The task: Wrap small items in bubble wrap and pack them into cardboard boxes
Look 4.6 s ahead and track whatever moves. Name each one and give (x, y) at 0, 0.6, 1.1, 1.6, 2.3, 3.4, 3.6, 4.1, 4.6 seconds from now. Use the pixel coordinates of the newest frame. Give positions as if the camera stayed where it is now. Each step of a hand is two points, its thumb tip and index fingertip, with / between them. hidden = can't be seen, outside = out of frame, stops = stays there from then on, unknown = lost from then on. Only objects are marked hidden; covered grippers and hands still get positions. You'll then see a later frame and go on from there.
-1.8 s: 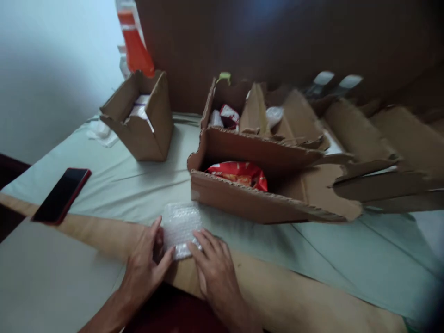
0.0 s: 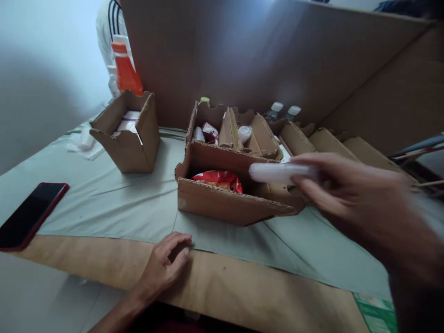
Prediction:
small bubble-wrapped packet: hidden hidden (252, 186) (314, 212) (209, 200) (191, 201) (180, 191) hidden hidden
cardboard box with red snack bags: (234, 190) (234, 190) (233, 192) (317, 239) (177, 211) (176, 184) (168, 174) (162, 144) (167, 137)
left hand: (185, 247)/(192, 240) (186, 248)/(195, 242) (194, 209)/(184, 174) (226, 259)/(206, 185) (134, 195)/(135, 172) (168, 228)/(156, 191) (154, 215)/(154, 195) (164, 181)/(161, 181) (159, 188)/(163, 176)

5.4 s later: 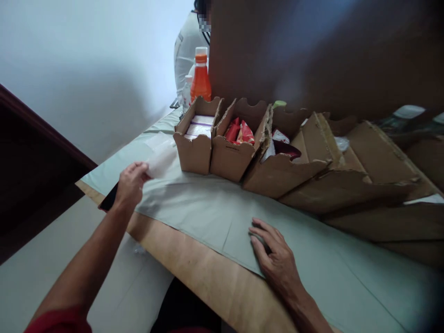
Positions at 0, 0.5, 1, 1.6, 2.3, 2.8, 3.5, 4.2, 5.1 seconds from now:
bubble wrap strip: (161, 159) (275, 277) outside (285, 277) (289, 272) (277, 268) (254, 250) (318, 278) outside
cardboard box with white cartons: (198, 137) (198, 137) (198, 137) (198, 137) (198, 137) (198, 137) (198, 137) (200, 157) (259, 201)
left hand: (149, 163)/(149, 167) (232, 279)/(223, 271) (291, 331)/(327, 332) (224, 278)/(228, 274) (239, 256)/(250, 258) (233, 244)/(244, 235) (224, 264)/(222, 238) (189, 167)/(184, 172) outside
right hand: (253, 237)/(248, 230) (298, 288)/(292, 283) outside outside/(347, 313) (354, 314)/(335, 291) (329, 268)/(316, 256) (294, 230)/(285, 222) (405, 288)/(391, 276) outside

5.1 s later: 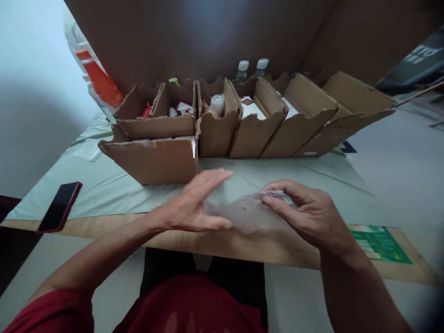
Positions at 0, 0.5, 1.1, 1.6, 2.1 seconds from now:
bubble wrap strip: (246, 211) (208, 210) (205, 208) (209, 208) (205, 228)
left hand: (231, 219)/(236, 181) (168, 196)/(168, 178) (200, 226)/(198, 201) (179, 205)/(184, 191) (163, 215)/(161, 218)
right hand: (264, 194)/(260, 196) (246, 192)/(251, 178) (210, 218)/(213, 193) (234, 199)/(233, 193) (236, 206)/(235, 194)

